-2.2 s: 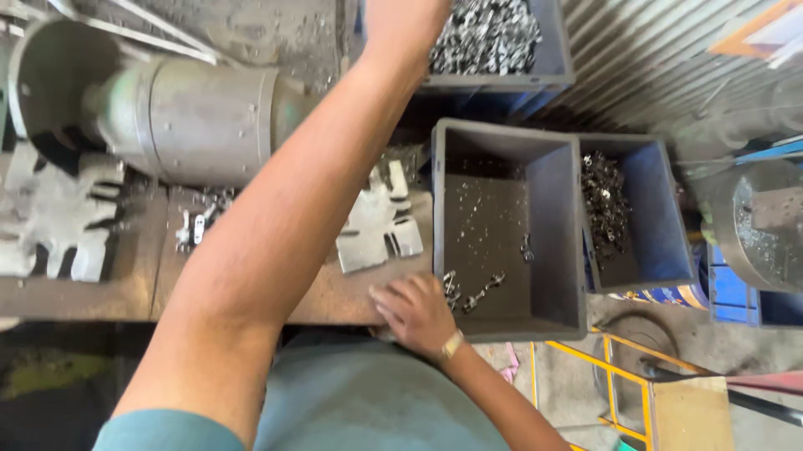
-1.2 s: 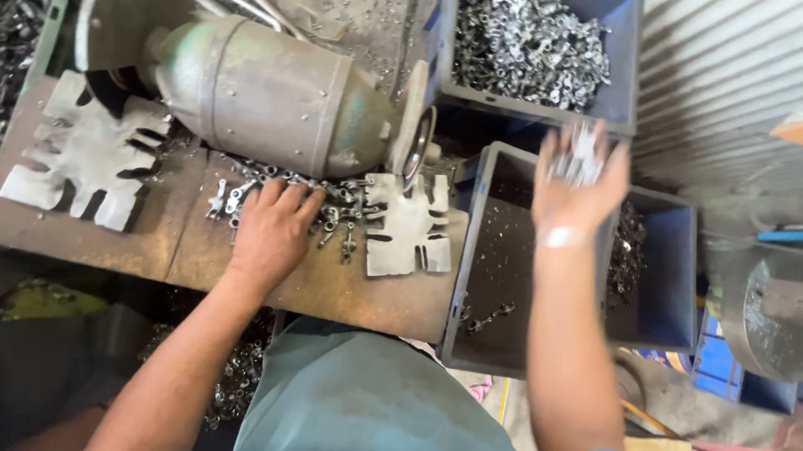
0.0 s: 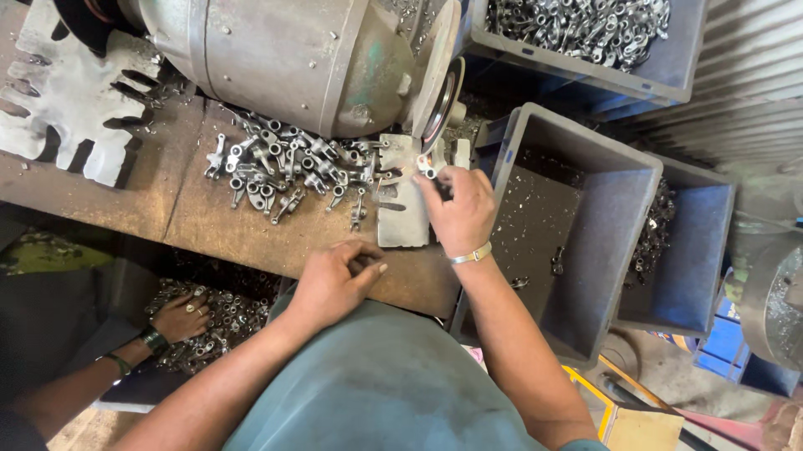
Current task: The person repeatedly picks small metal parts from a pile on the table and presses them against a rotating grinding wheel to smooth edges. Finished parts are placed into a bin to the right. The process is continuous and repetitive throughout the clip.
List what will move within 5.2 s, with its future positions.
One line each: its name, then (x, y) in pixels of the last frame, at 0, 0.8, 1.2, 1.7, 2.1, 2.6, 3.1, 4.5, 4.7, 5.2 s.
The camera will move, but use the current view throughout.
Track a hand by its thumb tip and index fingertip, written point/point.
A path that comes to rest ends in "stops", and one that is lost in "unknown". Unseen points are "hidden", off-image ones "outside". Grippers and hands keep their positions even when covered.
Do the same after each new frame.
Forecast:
small metal rocker arm: (428, 169) (426, 179) (425, 166) (427, 168) (492, 172) hidden hidden hidden hidden hidden
small metal rocker arm: (358, 210) (358, 210) (358, 210) (363, 208) (365, 228) (410, 197) (419, 155) hidden hidden hidden
small metal rocker arm: hidden hidden hidden hidden hidden hidden hidden (350, 232) (340, 243) (383, 235)
left hand: (380, 265)/(376, 253) (367, 243)/(357, 210) (366, 240)/(356, 208) (356, 232)/(355, 210) (351, 211)/(349, 212) (400, 205)/(393, 207) (366, 240)/(355, 227) (343, 242)/(348, 230) (339, 239)/(343, 227) (363, 229)/(362, 221)
right hand: (417, 176)/(443, 176) (423, 190)/(444, 170) (414, 175)/(440, 171) (419, 183)/(444, 180) (486, 168)/(495, 143) (410, 207)/(426, 197) (410, 162)/(436, 161) (365, 261)/(319, 171) (277, 257)/(238, 180) (387, 246)/(381, 219)

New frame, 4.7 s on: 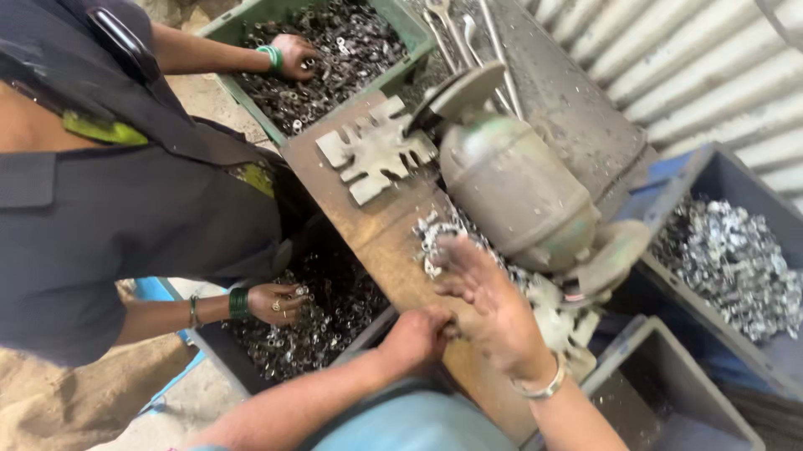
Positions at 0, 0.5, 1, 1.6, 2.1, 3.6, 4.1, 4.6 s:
small metal rocker arm: (448, 330) (487, 345) (523, 382) (488, 355) (491, 377) hidden hidden hidden
small metal rocker arm: hidden hidden hidden hidden hidden hidden (451, 302) (496, 346)
bunch of metal rocker arms: hidden hidden hidden hidden hidden (430, 332) (406, 306) (460, 327)
left hand: (449, 327)/(457, 319) (478, 331)/(475, 324) (493, 253)/(461, 214) (475, 333)/(477, 313) (477, 369)/(477, 359) (434, 323)/(438, 315) (429, 314)/(434, 287) (484, 332)/(484, 336)
right hand: (456, 312)/(454, 249) (483, 356)/(491, 332) (494, 383)/(501, 358) (487, 362)/(493, 336) (484, 382)/(494, 366) (477, 335)/(484, 329) (458, 296)/(469, 270) (492, 349)/(511, 339)

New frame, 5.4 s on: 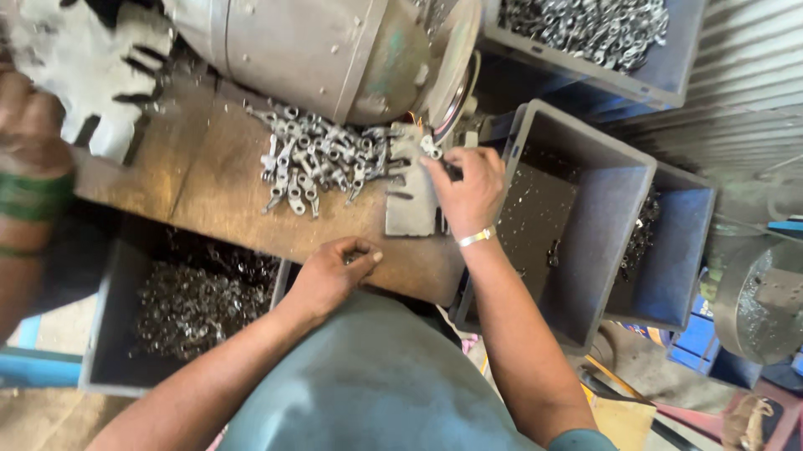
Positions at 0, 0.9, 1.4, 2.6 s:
bunch of metal rocker arms: (353, 258) (333, 263) hidden (102, 240)
left hand: (378, 259)/(375, 263) (335, 222)/(344, 238) (297, 203)/(289, 197) (158, 209)/outside
right hand: (419, 152)/(447, 153) (402, 258)/(413, 250) (381, 242)/(383, 236) (399, 218)/(391, 216)

